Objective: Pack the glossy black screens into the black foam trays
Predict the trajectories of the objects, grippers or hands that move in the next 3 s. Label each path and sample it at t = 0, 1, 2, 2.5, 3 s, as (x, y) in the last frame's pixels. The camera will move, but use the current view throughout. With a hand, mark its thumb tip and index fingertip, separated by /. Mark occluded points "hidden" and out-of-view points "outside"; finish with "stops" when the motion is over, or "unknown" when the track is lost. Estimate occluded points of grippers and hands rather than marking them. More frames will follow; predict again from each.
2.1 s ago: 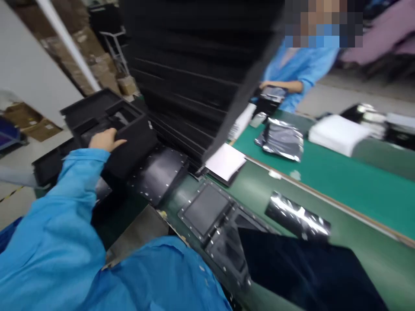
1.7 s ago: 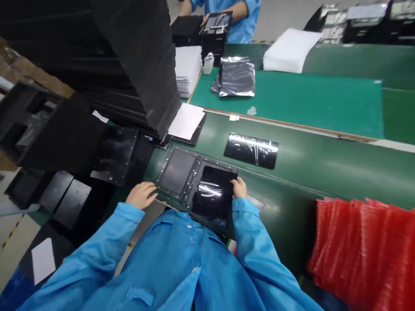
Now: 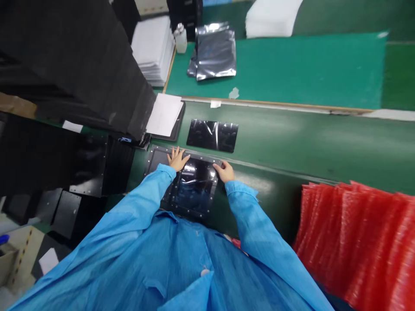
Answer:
black studded case: (178, 181) (183, 180) (192, 187) (192, 187) hidden
black studded case: (88, 166) (88, 166) (88, 166) (101, 172) (177, 193)
flat metal pry tool: (241, 193) (241, 193) (231, 193) (221, 196) (221, 196)
left hand: (187, 159)/(184, 153) (153, 174)/(148, 166) (150, 198)/(151, 185) (91, 173)/(91, 170) (166, 176)/(168, 182)
right hand: (212, 166)/(215, 165) (190, 217)/(187, 203) (227, 197)/(227, 194) (115, 174)/(123, 168) (196, 198)/(202, 195)

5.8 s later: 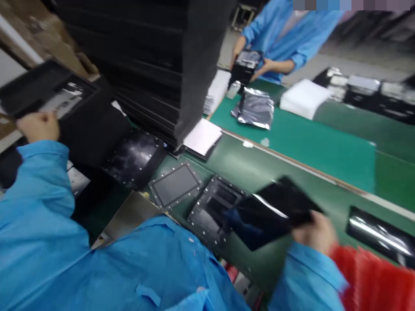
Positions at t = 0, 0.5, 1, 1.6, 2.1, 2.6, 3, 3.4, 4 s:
glossy black screen: hidden (224, 211) (218, 200) (226, 207) (232, 210) (227, 204) (208, 194) (211, 198) hidden
black studded case: (207, 206) (207, 206) (203, 195) (212, 196) (211, 198) (203, 200) (205, 199) (206, 203) (214, 208)
left hand: (50, 104)/(52, 114) (161, 209)/(163, 209) (196, 219)/(197, 203) (217, 180)/(216, 174) (218, 214)/(218, 206) (206, 238)/(214, 244) (173, 183)/(174, 173) unknown

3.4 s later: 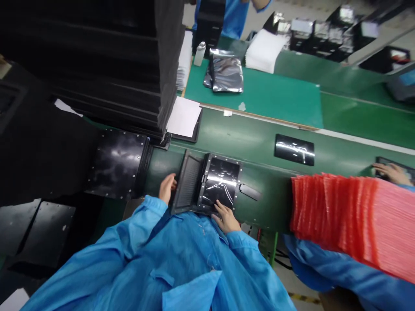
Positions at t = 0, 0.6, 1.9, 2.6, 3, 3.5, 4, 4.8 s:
black studded case: (205, 183) (214, 185) (237, 172) (237, 172) hidden hidden hidden hidden
black studded case: (117, 163) (117, 163) (124, 166) (213, 190) (230, 190) (229, 188) stops
flat metal pry tool: (250, 192) (250, 192) (250, 192) (250, 192) (245, 190) hidden hidden (240, 187)
right hand: (213, 213)/(210, 203) (242, 192)/(238, 199) (178, 174)/(180, 167) (231, 192)/(226, 192) (254, 192)/(255, 183) (244, 215)/(240, 202) (250, 210)/(249, 200) (250, 194)/(247, 186)

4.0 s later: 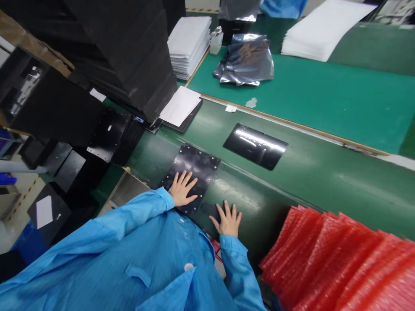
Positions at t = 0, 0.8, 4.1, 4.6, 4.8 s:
glossy black screen: hidden hidden outside (134, 155) (183, 185)
black studded case: (192, 179) (192, 177) (167, 164) stops
left hand: (195, 196)/(196, 179) (198, 205)/(196, 179) outside unknown
right hand: (212, 214)/(218, 205) (215, 196)/(216, 188) unknown

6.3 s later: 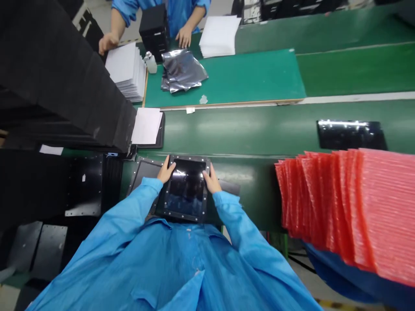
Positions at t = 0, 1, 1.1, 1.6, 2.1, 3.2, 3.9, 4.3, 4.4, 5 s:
black studded case: (167, 186) (172, 186) (172, 186) (174, 184) (173, 186) (192, 189) (204, 177) (204, 177) (204, 177) hidden
black studded case with white sticker: (84, 184) (84, 184) (84, 184) (84, 184) (84, 184) (84, 184) (95, 190) (142, 197) (160, 195) (192, 191)
left hand: (174, 169)/(170, 159) (183, 218)/(190, 218) (184, 218)/(191, 219) (143, 192)/(143, 183) (135, 187)/(146, 186) (160, 214)/(161, 210) (86, 200)/(83, 197) (142, 191)/(138, 181) (152, 188)/(148, 179) (178, 184)/(165, 175)
right hand: (202, 175)/(206, 166) (190, 169)/(184, 167) (189, 171)/(182, 170) (183, 195)/(181, 186) (181, 218)/(180, 211) (207, 187)/(211, 193) (110, 189)/(120, 191) (156, 203)/(167, 205) (176, 206)/(185, 209) (225, 187)/(229, 178)

